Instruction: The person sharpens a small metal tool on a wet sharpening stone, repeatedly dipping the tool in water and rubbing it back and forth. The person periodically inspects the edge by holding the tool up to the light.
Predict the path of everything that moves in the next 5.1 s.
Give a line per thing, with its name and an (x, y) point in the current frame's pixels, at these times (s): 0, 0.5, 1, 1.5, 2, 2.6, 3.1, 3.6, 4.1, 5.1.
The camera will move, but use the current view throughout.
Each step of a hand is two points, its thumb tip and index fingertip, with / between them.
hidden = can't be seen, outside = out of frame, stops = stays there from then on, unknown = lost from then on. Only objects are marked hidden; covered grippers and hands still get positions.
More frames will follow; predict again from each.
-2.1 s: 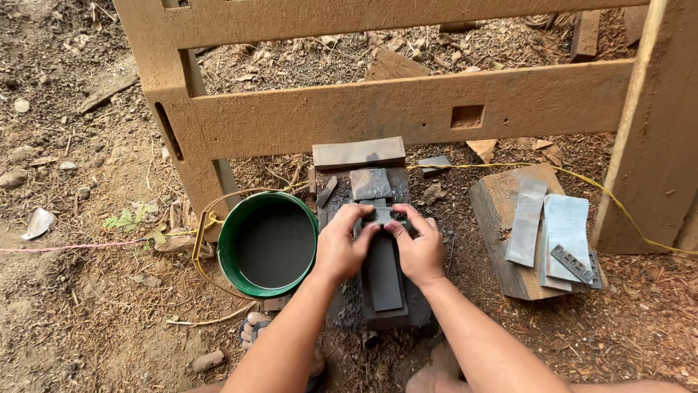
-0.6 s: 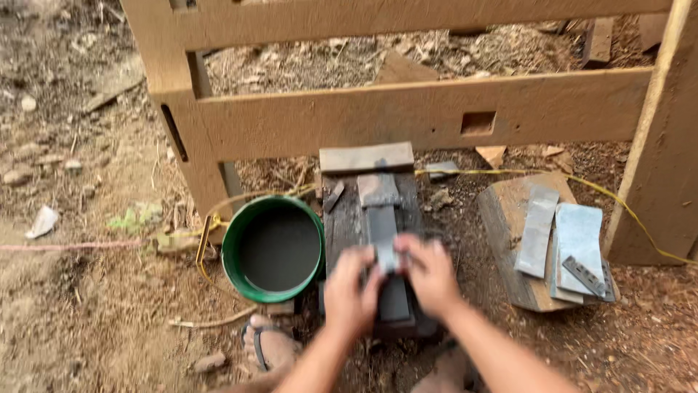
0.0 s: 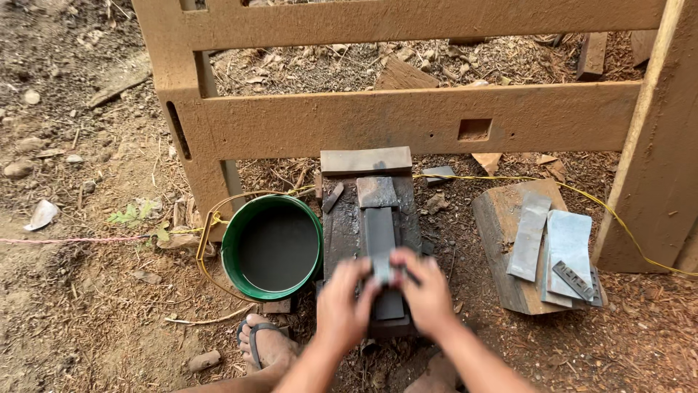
metal blade in a sharpening holder with black wing nuts: (383, 272) (384, 306) (379, 252) (387, 226) (388, 280) (386, 252) (378, 223) (373, 256) (377, 229) (369, 358)
left hand: (377, 279)/(368, 264) (379, 293)/(370, 279) (375, 266)/(365, 250) (378, 259)/(372, 243) (380, 284)/(373, 268) (379, 264)/(373, 247) (372, 258)/(364, 244) (370, 278)/(361, 262) (372, 254)/(361, 233) (382, 376)/(376, 320)
right hand: (396, 276)/(394, 256) (393, 286)/(390, 270) (392, 262)/(390, 246) (398, 257)/(398, 242) (395, 284)/(400, 263) (392, 265)/(399, 247) (392, 251)/(390, 236) (386, 270)/(384, 253) (389, 244)/(395, 221) outside

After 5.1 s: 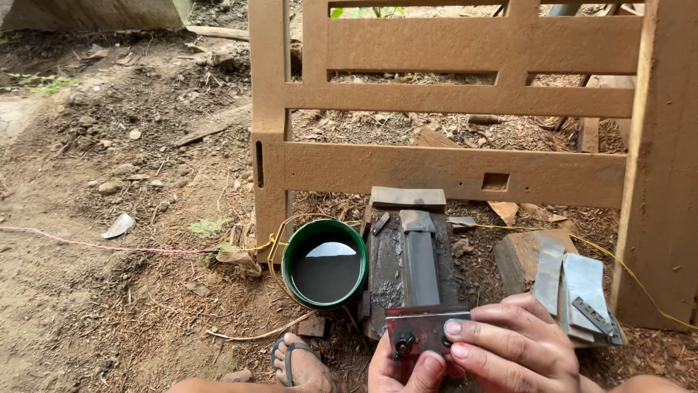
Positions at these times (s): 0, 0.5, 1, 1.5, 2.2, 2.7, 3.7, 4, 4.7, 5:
metal blade in a sharpening holder with black wing nuts: (428, 332) (365, 282) (315, 258) (312, 281) (411, 216) (417, 287) (377, 232) (375, 234) (378, 237) (396, 250)
left hand: (434, 356)/(425, 317) (365, 286)/(359, 277) (321, 264)/(310, 254) (319, 283)/(315, 274) (408, 232)/(397, 222) (417, 285)/(404, 275) (363, 234)/(364, 214) (359, 237)/(363, 217) (361, 238)/(363, 217) (371, 240)/(387, 217)
right hand: (464, 364)/(462, 346) (479, 320)/(475, 288) (510, 366)/(486, 341) (509, 375)/(488, 354) (495, 353)/(483, 322) (511, 358)/(497, 323) (450, 346)/(441, 319) (451, 346)/(442, 321) (452, 348)/(444, 322) (455, 353)/(445, 324)

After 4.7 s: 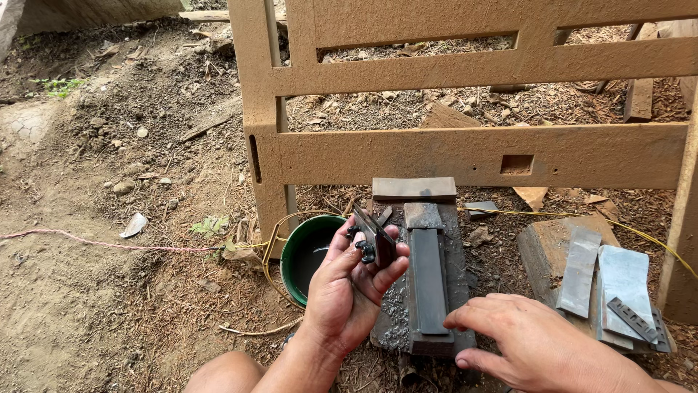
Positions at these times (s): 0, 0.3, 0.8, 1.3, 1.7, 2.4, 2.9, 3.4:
metal blade in a sharpening holder with black wing nuts: (373, 237) (388, 256) (411, 301) (407, 306) (406, 306) (384, 279) (409, 274) (450, 268)
left hand: (353, 241)/(356, 215) (355, 249)/(380, 217) (389, 321)/(418, 242) (399, 330)/(419, 246) (398, 330)/(417, 249) (405, 274)/(374, 242) (409, 272)/(388, 250) (435, 314)/(404, 247)
right hand: (459, 360)/(452, 327) (463, 365)/(454, 330) (467, 372)/(453, 330) (468, 374)/(461, 340) (467, 371)/(458, 338) (463, 371)/(452, 334) (443, 339)/(435, 327) (480, 265)/(461, 276)

